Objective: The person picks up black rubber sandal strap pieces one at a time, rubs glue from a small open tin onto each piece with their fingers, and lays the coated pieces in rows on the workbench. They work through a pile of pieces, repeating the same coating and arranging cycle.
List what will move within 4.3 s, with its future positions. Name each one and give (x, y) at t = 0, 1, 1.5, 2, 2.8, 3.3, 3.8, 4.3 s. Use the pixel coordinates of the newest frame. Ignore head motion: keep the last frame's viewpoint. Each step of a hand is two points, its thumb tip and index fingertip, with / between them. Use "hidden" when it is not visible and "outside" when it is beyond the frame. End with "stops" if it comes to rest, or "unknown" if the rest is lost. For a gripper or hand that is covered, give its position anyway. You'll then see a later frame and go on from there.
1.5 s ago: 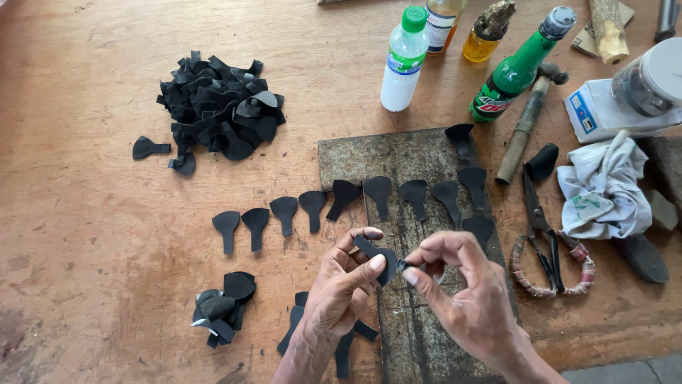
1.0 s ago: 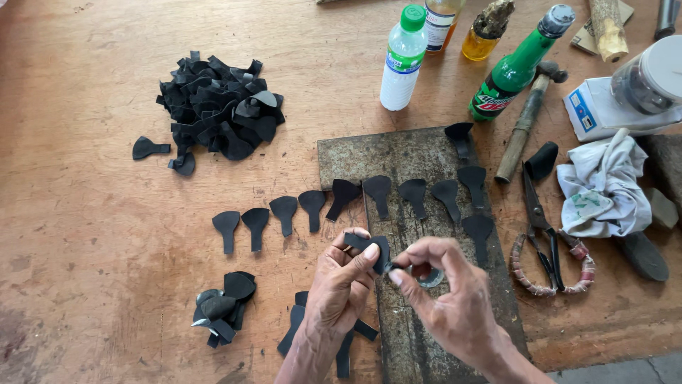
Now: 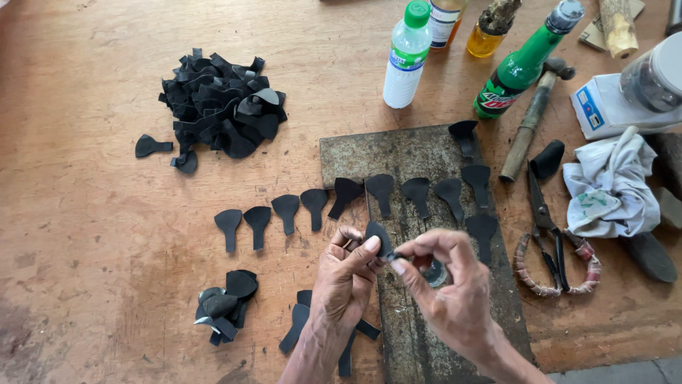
black rubber strap piece: (377, 237) (382, 242) (381, 239) (380, 237) (438, 152) (435, 138) stops
small black glue applicator wad: (390, 257) (399, 242) (391, 261) (399, 278) (444, 273) (449, 268) (438, 270) (435, 274)
left hand: (370, 240)/(358, 232) (377, 244)/(364, 228) (375, 242)/(360, 227) (377, 241)/(361, 228) (431, 156)/(430, 137) (427, 142)/(418, 118) (389, 229)/(370, 246) (349, 358)/(356, 325)
right hand: (399, 264)/(418, 244) (408, 253)/(429, 234) (397, 269)/(413, 246) (408, 284)/(418, 263) (453, 280)/(465, 263) (457, 276)/(468, 260) (446, 281)/(457, 259) (444, 284)/(455, 265)

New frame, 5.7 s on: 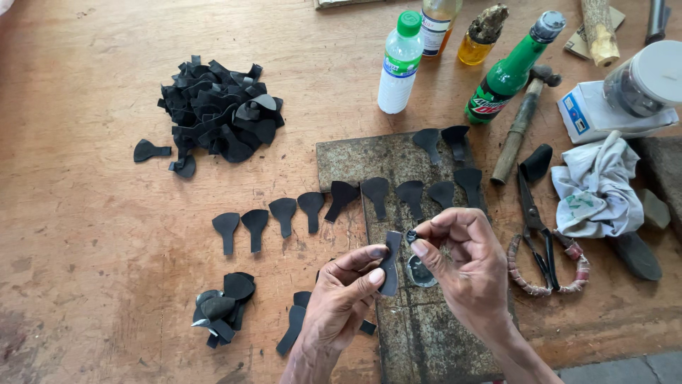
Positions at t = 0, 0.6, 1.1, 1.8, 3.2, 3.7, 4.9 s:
small black glue applicator wad: (411, 237) (404, 233) (396, 249) (395, 278) (406, 250) (395, 255) (394, 257)
left hand: (378, 274)/(381, 251) (379, 270)/(382, 246) (376, 265)/(379, 244) (373, 261)/(373, 238) (381, 266)/(379, 248) (375, 262)/(371, 253) (369, 267)/(362, 246)
right hand: (420, 245)/(435, 225) (413, 244)/(429, 223) (403, 257)/(417, 236) (402, 281)/(412, 262) (412, 259)/(428, 238) (405, 264)/(420, 244) (401, 267)/(421, 254)

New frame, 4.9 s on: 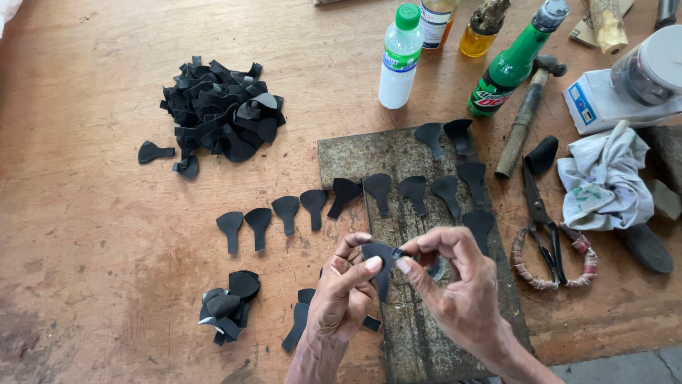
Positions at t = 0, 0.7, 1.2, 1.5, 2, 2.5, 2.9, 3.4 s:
black rubber strap piece: (380, 261) (381, 259) (380, 258) (378, 256) (373, 252) (370, 247) (375, 241) (402, 162)
small black glue applicator wad: (397, 254) (396, 242) (394, 249) (394, 259) (389, 286) (394, 270) (394, 279) (441, 261)
left hand: (373, 264)/(366, 243) (374, 261)/(371, 242) (373, 258)/(367, 241) (369, 257)/(361, 238) (366, 254)/(353, 235) (365, 250)/(351, 233) (372, 244)/(363, 227) (399, 165)/(399, 148)
right hand: (405, 263)/(424, 250) (404, 252)/(423, 235) (403, 260)/(423, 244) (400, 270)/(419, 251) (396, 293)/(408, 272) (400, 279)/(415, 263) (403, 286)/(414, 272) (451, 269)/(463, 256)

